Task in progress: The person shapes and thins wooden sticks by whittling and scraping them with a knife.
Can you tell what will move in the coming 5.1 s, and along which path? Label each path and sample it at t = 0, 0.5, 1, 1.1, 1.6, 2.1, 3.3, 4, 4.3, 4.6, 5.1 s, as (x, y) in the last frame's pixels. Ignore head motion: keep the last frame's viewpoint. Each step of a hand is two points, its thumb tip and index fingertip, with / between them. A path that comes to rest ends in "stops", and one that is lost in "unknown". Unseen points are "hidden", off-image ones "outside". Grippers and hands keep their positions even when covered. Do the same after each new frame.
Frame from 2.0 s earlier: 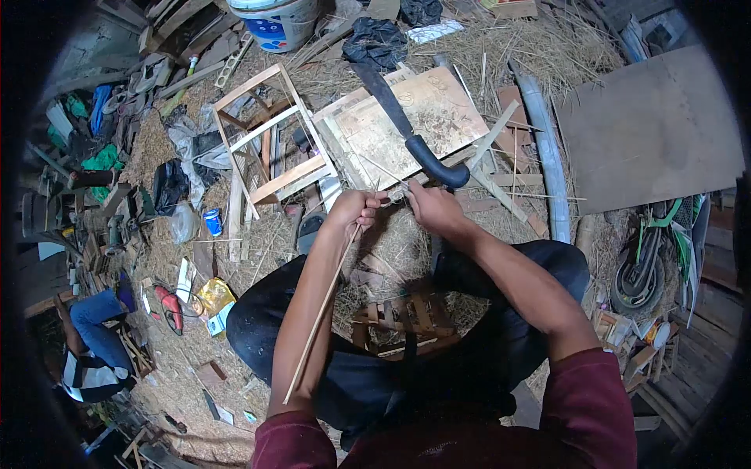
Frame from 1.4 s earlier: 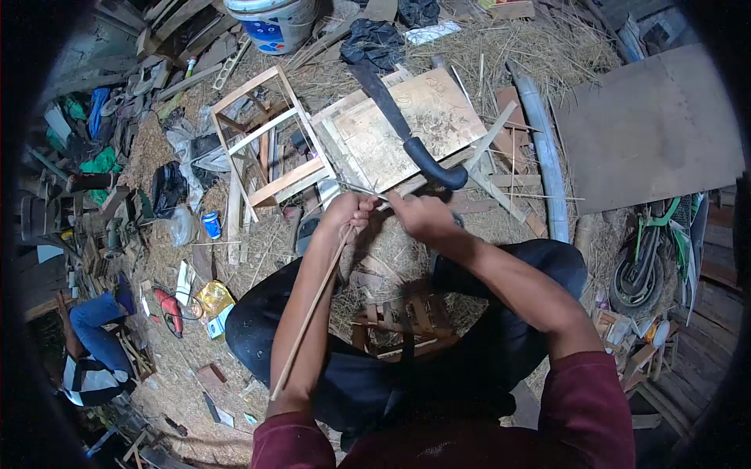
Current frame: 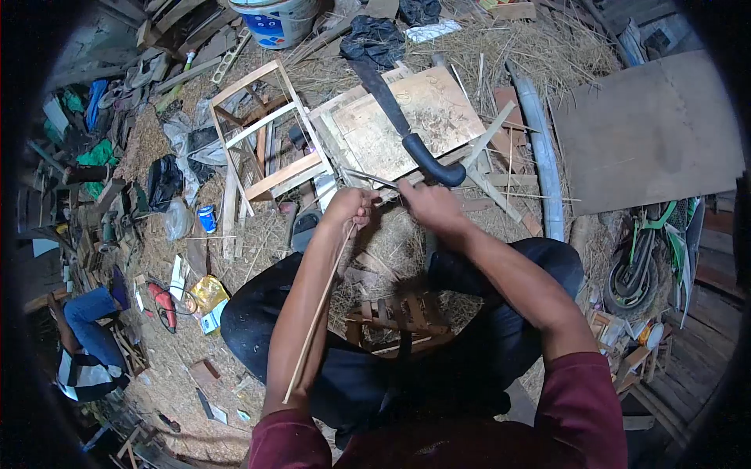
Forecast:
long thin wooden stick: (325, 295) (322, 295) (285, 348) (264, 374) (252, 417) (266, 414) (299, 414) (308, 415) (289, 404) (305, 418) (304, 413)
small knife with dark handle: (390, 184) (387, 184) (356, 149) (332, 165) (207, 283) (197, 287) (284, 367) (282, 357) (279, 371) (277, 364) (279, 354)
left hand: (366, 192)/(377, 194) (369, 192)/(378, 196) (308, 215)/(330, 205) (269, 249)/(287, 232) (216, 351)/(230, 335) (219, 353)/(229, 339) (290, 393)/(293, 393) (302, 403)/(313, 408) (278, 388)/(289, 391) (297, 402)/(305, 405) (300, 408)/(307, 410)
right hand: (413, 196)/(409, 189) (412, 201)/(407, 192) (362, 163)/(360, 149) (337, 172)/(329, 151) (202, 298)/(224, 303) (198, 305)/(221, 308) (324, 370)/(281, 369) (319, 365)/(277, 360) (317, 375)/(276, 373) (314, 369)/(273, 367) (315, 364)/(280, 351)

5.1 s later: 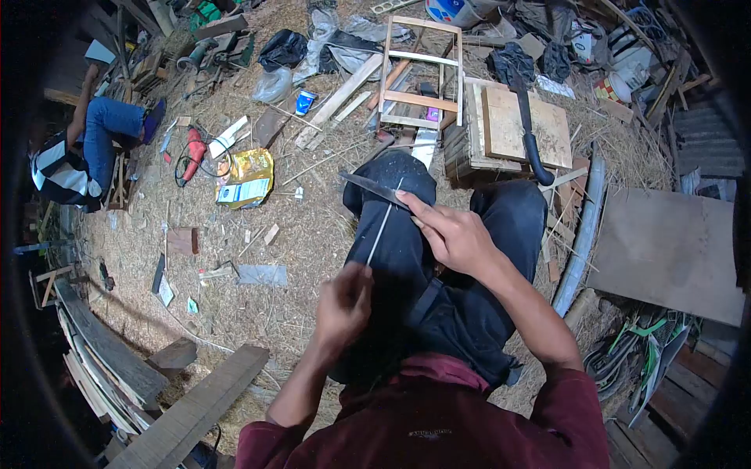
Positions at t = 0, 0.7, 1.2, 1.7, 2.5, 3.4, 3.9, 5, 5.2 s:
long thin wooden stick: (363, 283) (361, 275) (364, 253) (365, 256) (363, 271) (365, 263) (361, 292) (366, 278) (370, 264)
small knife with dark handle: (398, 198) (388, 206) (389, 203) (385, 208) (388, 212) (387, 203) (394, 198) (394, 210) (392, 211)
left hand: (367, 272)/(367, 282) (372, 247)/(370, 256) (375, 222)/(372, 232) (375, 226)/(373, 242) (374, 240)/(374, 256) (378, 222)/(384, 249) (372, 256)/(376, 282) (378, 241)/(383, 271) (385, 230)/(387, 254)
right hand: (424, 226)/(405, 194) (422, 233)/(391, 203) (421, 231)/(392, 199) (417, 235)/(388, 205) (417, 234)/(391, 205) (415, 235)/(388, 201) (422, 227)/(397, 192) (416, 233)/(394, 198) (421, 236)/(395, 199)

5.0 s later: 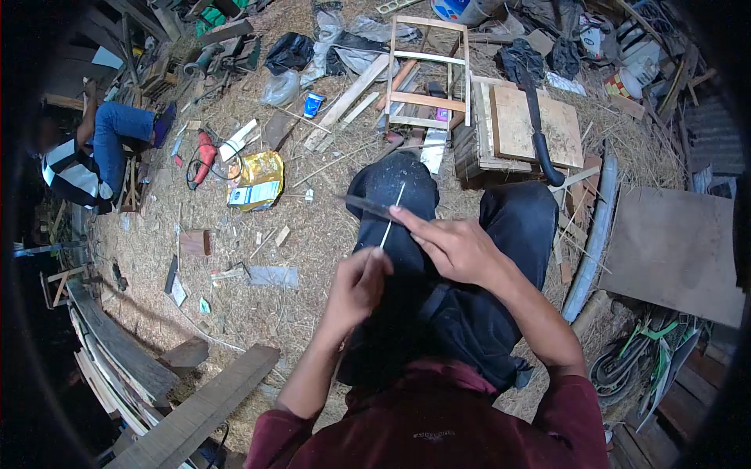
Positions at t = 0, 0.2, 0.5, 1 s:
long thin wooden stick: (368, 284) (373, 269) (362, 308) (377, 273)
small knife with dark handle: (395, 216) (394, 216) (406, 199) (400, 207)
left hand: (380, 247)/(386, 277) (388, 235)/(391, 259) (375, 269)/(381, 290) (389, 236)/(398, 264)
right hand: (419, 239)/(395, 204) (425, 241)/(396, 205) (427, 228)/(409, 189) (426, 234)/(401, 201)

